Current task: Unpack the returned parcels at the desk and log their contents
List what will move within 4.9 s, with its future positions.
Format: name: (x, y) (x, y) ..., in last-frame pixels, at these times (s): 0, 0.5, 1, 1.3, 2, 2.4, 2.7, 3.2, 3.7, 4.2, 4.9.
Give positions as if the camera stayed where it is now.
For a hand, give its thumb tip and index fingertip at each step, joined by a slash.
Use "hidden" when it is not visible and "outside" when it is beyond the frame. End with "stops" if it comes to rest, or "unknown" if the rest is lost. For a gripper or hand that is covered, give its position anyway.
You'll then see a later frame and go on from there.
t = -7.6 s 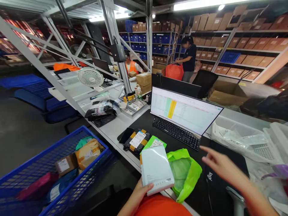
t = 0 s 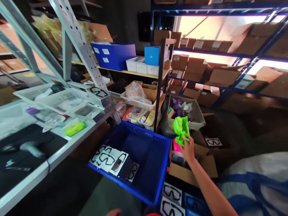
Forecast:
green plastic mailer bag: (181, 130) (172, 112) hidden hidden hidden hidden hidden hidden hidden hidden hidden
thin black craft knife: (18, 169) (18, 169) (18, 169) (18, 169) (18, 174) (22, 172) (19, 173) outside outside outside outside

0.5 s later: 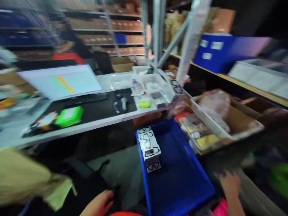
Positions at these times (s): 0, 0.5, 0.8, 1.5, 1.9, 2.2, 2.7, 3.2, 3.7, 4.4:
green plastic mailer bag: (70, 116) (70, 116) (70, 116) (67, 119) (68, 120) (69, 114) (83, 114) (84, 116) (83, 116) (82, 114)
thin black craft knife: (116, 109) (116, 109) (116, 109) (115, 110) (116, 110) (116, 110) (89, 105) (80, 106) (71, 110) (97, 103)
left hand: (112, 204)/(114, 201) (71, 207)/(76, 202) (60, 187)/(64, 183) (73, 122)/(68, 118) (70, 121)/(71, 119) (65, 113)/(65, 115) (70, 112)/(74, 116) (73, 116)/(71, 118) (77, 118)/(70, 120) (85, 114)/(84, 111)

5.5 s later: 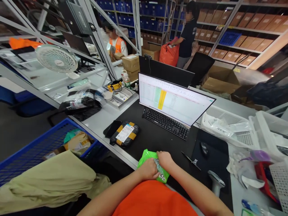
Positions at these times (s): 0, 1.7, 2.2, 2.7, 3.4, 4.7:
green plastic mailer bag: (153, 166) (158, 178) (161, 175) (158, 171) (164, 168) (162, 166)
white flat product box: hidden (160, 171) hidden hidden (160, 156) (161, 154)
left hand: (159, 174)/(154, 173) (158, 188)/(147, 185) (151, 178)/(148, 168) (152, 174)/(153, 163) (159, 170)/(154, 164) (159, 158)/(158, 151)
right hand: (160, 156)/(157, 155) (174, 159)/(180, 171) (175, 166)/(180, 175) (161, 181)/(160, 169) (161, 170)/(162, 160) (154, 170)/(156, 160)

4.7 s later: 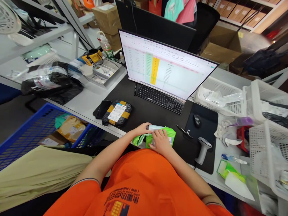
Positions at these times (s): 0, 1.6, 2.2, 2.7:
green plastic mailer bag: (158, 138) (172, 140) (175, 143) (175, 143)
white flat product box: (155, 128) (154, 136) (159, 136) (160, 139)
grey handheld barcode scanner: (203, 149) (203, 149) (204, 147) (195, 146)
left hand: (153, 132)/(153, 127) (143, 124)/(144, 122) (152, 133)/(148, 122) (155, 136)/(151, 123)
right hand: (150, 143)/(151, 134) (161, 125)/(161, 124) (197, 150)/(199, 152) (189, 151)/(187, 149)

